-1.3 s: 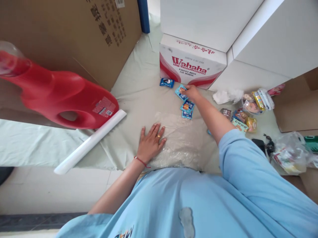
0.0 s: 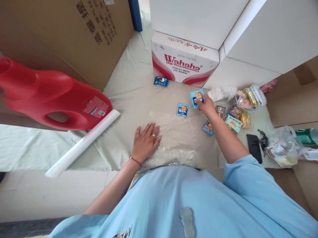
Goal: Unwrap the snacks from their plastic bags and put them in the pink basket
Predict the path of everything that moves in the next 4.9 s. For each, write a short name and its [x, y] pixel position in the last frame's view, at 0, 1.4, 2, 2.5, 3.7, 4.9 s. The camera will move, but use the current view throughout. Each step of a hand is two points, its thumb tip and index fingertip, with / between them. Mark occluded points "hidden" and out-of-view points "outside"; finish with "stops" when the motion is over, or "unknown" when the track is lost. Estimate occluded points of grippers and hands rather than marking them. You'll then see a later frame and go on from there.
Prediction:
light blue biscuit packet: [197, 99] [184, 104] [167, 134] [167, 131] [166, 127] [167, 138]
light blue biscuit packet: [182, 110] [185, 107] [167, 139] [170, 139] [170, 139] [167, 141]
clear plastic wrap sheet: [172, 140] [172, 140] [172, 140] [170, 145] [167, 144] [167, 144]
left hand: [160, 137]/[160, 127] [159, 137]/[159, 125] [159, 137]/[157, 124] [141, 153]/[155, 144] [139, 160]/[151, 146] [146, 164]/[154, 154]
right hand: [195, 101]/[197, 98] [185, 112]/[182, 103] [167, 148]/[163, 137] [185, 171]/[181, 154] [172, 128]/[170, 125] [170, 146]/[167, 141]

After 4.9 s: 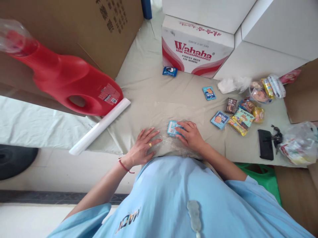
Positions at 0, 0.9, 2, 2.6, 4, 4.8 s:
light blue biscuit packet: [174, 131] [177, 131] [179, 132] [180, 131] [174, 132] [179, 125]
clear plastic wrap sheet: [174, 134] [176, 126] [177, 126] [178, 124] [178, 129] [184, 126]
left hand: [154, 151]/[162, 142] [159, 119]/[158, 121] [173, 131]/[176, 125] [173, 132]/[180, 126] [163, 119]/[163, 112] [179, 127]/[178, 131]
right hand: [177, 135]/[174, 130] [197, 126]/[196, 130] [178, 124]/[176, 123] [179, 113]/[179, 114] [177, 134]/[170, 132] [180, 141]/[172, 139]

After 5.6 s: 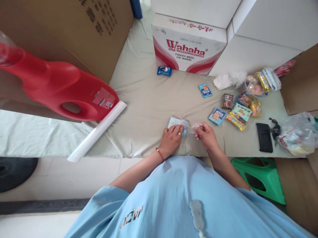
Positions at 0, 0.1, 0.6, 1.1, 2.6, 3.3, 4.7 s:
light blue biscuit packet: [177, 125] [177, 126] [177, 123] [179, 124] [229, 128] stops
clear plastic wrap sheet: [182, 126] [180, 126] [176, 123] [179, 123] [229, 128] stops
clear plastic wrap sheet: [235, 79] [235, 79] [235, 79] [235, 79] [235, 79] [237, 77] [187, 126]
left hand: [179, 136]/[183, 126] [179, 135]/[185, 128] [161, 147]/[167, 146] [165, 133]/[164, 125] [154, 135]/[155, 129] [152, 134]/[154, 132] [168, 129]/[166, 124]
right hand: [194, 127]/[197, 128] [189, 121]/[192, 123] [164, 134]/[168, 125] [181, 127]/[176, 125] [228, 104]/[226, 103] [241, 80]/[238, 84] [215, 121]/[215, 119]

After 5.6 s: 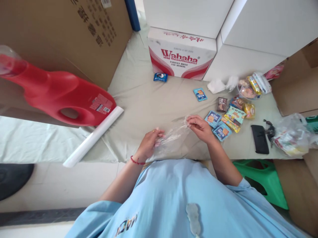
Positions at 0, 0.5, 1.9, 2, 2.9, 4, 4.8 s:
dark blue cookie packet: [160, 77] [160, 77] [160, 77] [160, 77] [160, 77] [175, 102] [181, 113]
clear plastic wrap sheet: [174, 138] [180, 136] [178, 112] [183, 114] [171, 125] [175, 121] [175, 121]
left hand: [163, 128]/[165, 133] [160, 125]/[157, 128] [158, 95]/[155, 86] [170, 113]/[172, 107] [159, 119]/[159, 112] [163, 117]/[162, 108] unknown
right hand: [189, 125]/[187, 126] [207, 131]/[207, 135] [192, 138]/[185, 137] [206, 118]/[201, 114] [190, 111]/[188, 106] [179, 107]/[174, 100] [180, 106]/[179, 111]

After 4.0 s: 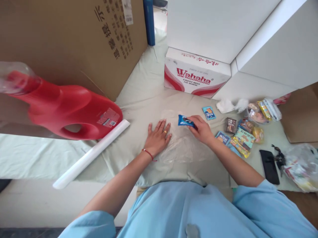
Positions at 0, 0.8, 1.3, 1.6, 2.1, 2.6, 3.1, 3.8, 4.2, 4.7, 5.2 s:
light blue biscuit packet: [209, 113] [209, 113] [209, 113] [209, 113] [214, 108] [184, 131] stops
dark blue cookie packet: [186, 121] [190, 132] [185, 133] [187, 131] [187, 131] hidden hidden hidden hidden hidden hidden
right hand: [189, 126]/[185, 118] [190, 125]/[188, 129] [187, 135]/[180, 129] [194, 120]/[191, 117] [213, 111]/[213, 110] [186, 138]/[182, 127] [184, 137]/[181, 127] [189, 136]/[180, 127] [191, 135]/[183, 125] [190, 138]/[179, 127] [185, 138]/[178, 127]

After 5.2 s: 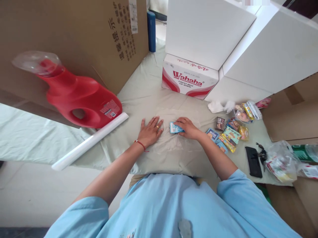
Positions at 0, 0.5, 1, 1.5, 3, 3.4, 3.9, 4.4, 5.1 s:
clear plastic wrap sheet: [176, 134] [176, 134] [176, 134] [176, 133] [175, 120] [174, 121] [176, 126] [174, 127] [184, 129]
left hand: [162, 129]/[163, 121] [162, 129]/[163, 121] [161, 128]/[163, 120] [150, 145]/[160, 140] [174, 129]/[179, 126] [173, 129]/[178, 127] [165, 123]/[167, 114] [155, 119]/[156, 117] [177, 129]/[182, 131]
right hand: [178, 134]/[172, 124] [179, 130]/[172, 124] [174, 134]/[171, 122] [190, 154]/[188, 145] [180, 113]/[179, 106] [178, 121]/[176, 122] [173, 128]/[177, 131] [177, 134]/[172, 132] [189, 136]/[184, 137]

